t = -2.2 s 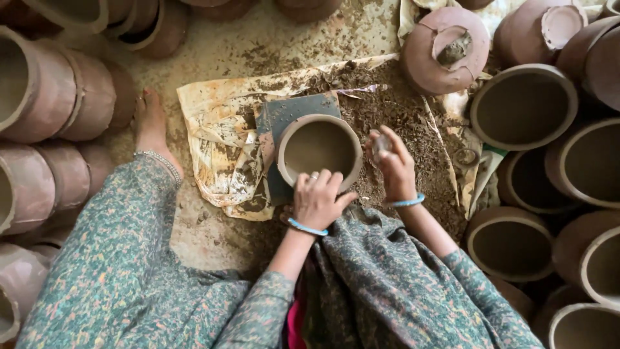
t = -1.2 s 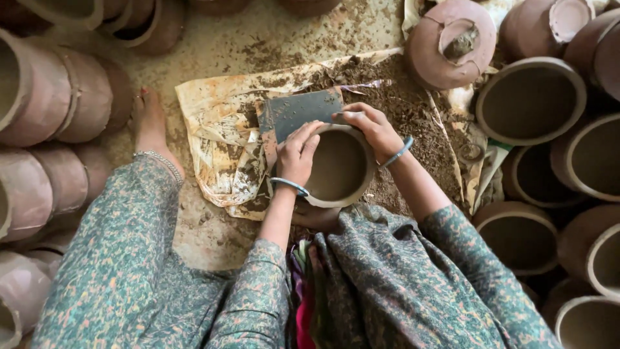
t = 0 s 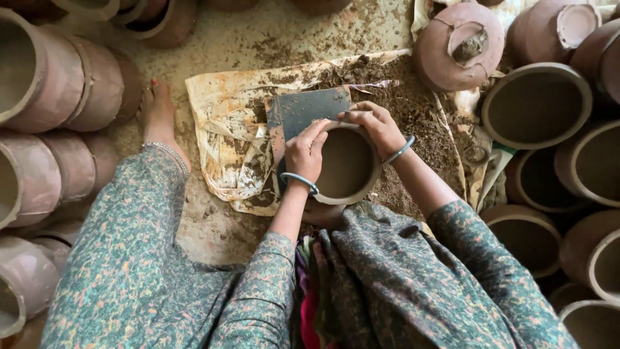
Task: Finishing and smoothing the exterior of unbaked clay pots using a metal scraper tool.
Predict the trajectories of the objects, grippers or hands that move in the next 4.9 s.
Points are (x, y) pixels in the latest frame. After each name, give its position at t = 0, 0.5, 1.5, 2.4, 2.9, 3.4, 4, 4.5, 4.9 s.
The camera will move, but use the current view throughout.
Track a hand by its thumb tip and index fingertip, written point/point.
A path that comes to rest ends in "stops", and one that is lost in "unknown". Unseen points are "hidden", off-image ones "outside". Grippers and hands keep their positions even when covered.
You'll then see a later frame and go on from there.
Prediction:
small unbaked clay pot: (338, 163) (339, 164) (318, 156) (334, 143) (338, 124) (335, 116) (357, 121) (317, 152) (315, 144)
metal ring scraper: (349, 115) (338, 115) (367, 97) hidden hidden hidden hidden (349, 120) (361, 171)
left hand: (325, 132)/(326, 119) (324, 133)/(324, 120) (294, 134)/(303, 114) (333, 180)/(326, 180) (345, 172)/(340, 160) (342, 163)/(342, 156) (348, 155)/(343, 157) (318, 188)/(317, 190) (329, 181)/(328, 182)
right hand: (356, 113)/(349, 109) (343, 118)/(338, 112) (369, 108)/(374, 71) (344, 113)/(326, 93) unknown

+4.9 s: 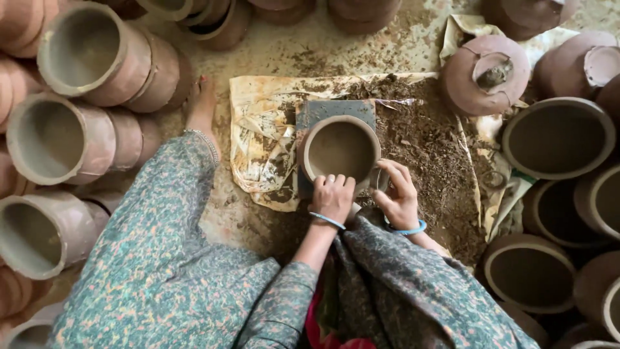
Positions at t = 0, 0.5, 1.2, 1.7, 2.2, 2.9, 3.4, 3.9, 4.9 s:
small unbaked clay pot: (341, 152) (340, 166) (345, 164) (344, 164) (347, 168) (346, 168) (345, 169) (343, 176) (339, 158)
metal ring scraper: (383, 179) (346, 121) (363, 126) (400, 149) (349, 124) (331, 125) (320, 131) (298, 166) (377, 197)
left hand: (351, 188)/(349, 189) (334, 206)/(332, 200) (339, 196)/(337, 199) (356, 212)/(347, 202) (335, 204)/(337, 205) (334, 201)/(336, 203) (332, 202)/(335, 204) (337, 205)/(335, 206) (361, 190)/(360, 190)
right hand: (376, 191)/(379, 164) (350, 132)/(335, 112) (363, 143)/(348, 119) (405, 154)/(401, 131) (360, 127)/(341, 120) (337, 133)/(324, 124) (328, 138)/(312, 130) (309, 176)/(296, 177) (372, 211)/(375, 183)

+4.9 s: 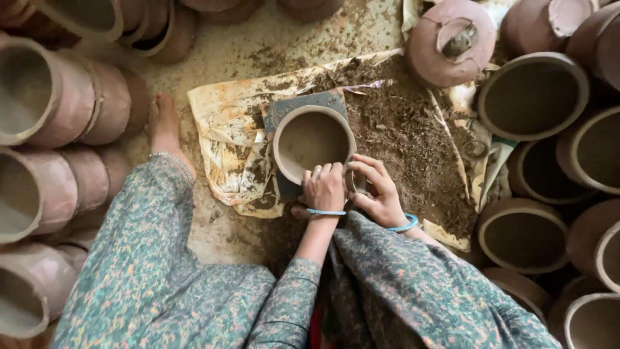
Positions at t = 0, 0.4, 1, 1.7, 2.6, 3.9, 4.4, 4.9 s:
small unbaked clay pot: (314, 145) (319, 147) (318, 146) (324, 153) (323, 154) (326, 144) (328, 136) (309, 159)
metal ring scraper: (356, 181) (345, 106) (309, 102) hidden (277, 149) (367, 121) (385, 142) (363, 162)
left hand: (342, 175)/(340, 175) (333, 188)/(324, 179) (327, 187)/(324, 183) (327, 186)/(324, 186) (329, 186)/(323, 186) (323, 188)/(319, 180) (344, 174)/(337, 176) (337, 150)/(318, 138)
right hand: (352, 196)/(351, 167) (352, 117)/(338, 93) (317, 107)/(300, 98) (284, 152)/(287, 158) (284, 154)/(271, 152) (362, 137)/(362, 107) (374, 154)/(379, 133) (368, 178)/(359, 141)

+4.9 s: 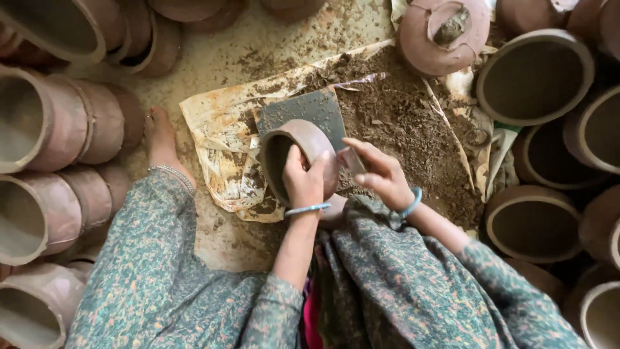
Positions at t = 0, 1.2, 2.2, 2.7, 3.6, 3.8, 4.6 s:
small unbaked clay pot: (299, 161) (314, 164) (326, 166) (311, 167) (309, 161) (314, 171) (311, 161)
metal ring scraper: (353, 162) (347, 181) (326, 129) (326, 170) (323, 184) (338, 188) (312, 184)
left hand: (327, 150)/(307, 138) (332, 181)/(319, 153) (357, 192)/(348, 181) (295, 178)/(302, 169) (309, 171)/(318, 164) (303, 170)/(308, 158) (290, 156)/(310, 157)
right hand: (359, 179)/(347, 140) (335, 196)/(329, 157) (318, 145)/(323, 114) (319, 185)/(317, 149) (324, 202)/(314, 158) (334, 201)/(328, 164) (313, 200)/(301, 160)

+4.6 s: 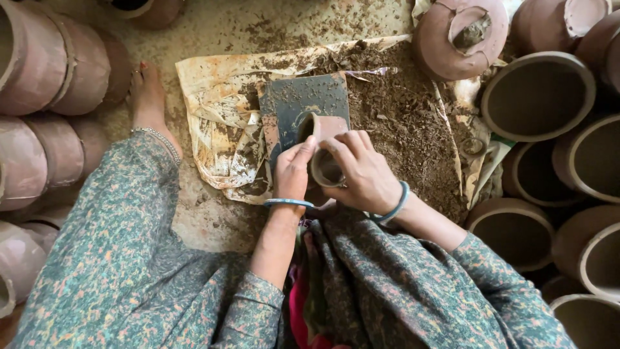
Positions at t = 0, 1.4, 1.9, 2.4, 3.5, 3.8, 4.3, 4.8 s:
small unbaked clay pot: (325, 145) (308, 156) (307, 155) (309, 145) (311, 142) (317, 156) (288, 155) (286, 157)
metal ring scraper: (329, 167) (324, 174) (332, 186) (328, 145) (321, 173) (325, 142) (315, 190) (293, 187)
left hand: (305, 137)/(323, 141) (273, 143)/(289, 143) (267, 143)/(275, 144) (295, 145)/(310, 153) (270, 150)/(309, 144) (273, 159)/(314, 148) (271, 147)/(283, 143) (263, 171)/(276, 159)
right hand: (326, 185)/(323, 140) (318, 192)/(315, 149) (325, 198)/(325, 167) (315, 157)/(319, 121) (312, 181)/(302, 152) (317, 156)/(309, 122) (307, 192)/(304, 158) (289, 203)/(278, 165)

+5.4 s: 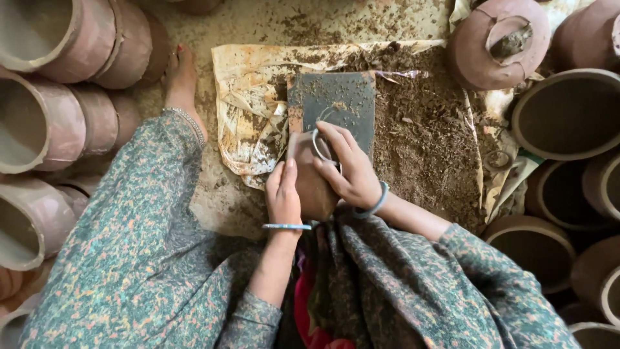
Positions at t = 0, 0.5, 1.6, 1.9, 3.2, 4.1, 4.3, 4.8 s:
small unbaked clay pot: (314, 176) (302, 169) (326, 155) (331, 158) (323, 159) (330, 164) (328, 161) (351, 170)
metal ring scraper: (326, 147) (332, 168) (324, 165) (344, 166) (344, 202) (349, 203) (342, 210) hidden
left hand: (289, 162)/(302, 169) (265, 158)/(275, 151) (344, 196)/(326, 150) (349, 196)/(334, 162) (285, 161)/(318, 147) (297, 166)/(319, 155) (298, 166)/(311, 158) (338, 182)/(336, 188)
right hand: (318, 161)/(322, 123) (321, 187)/(324, 141) (321, 185)/(314, 141) (347, 190)/(339, 143) (339, 209)/(339, 174) (346, 210)/(346, 171) (337, 221)/(336, 186) (367, 129)/(350, 129)

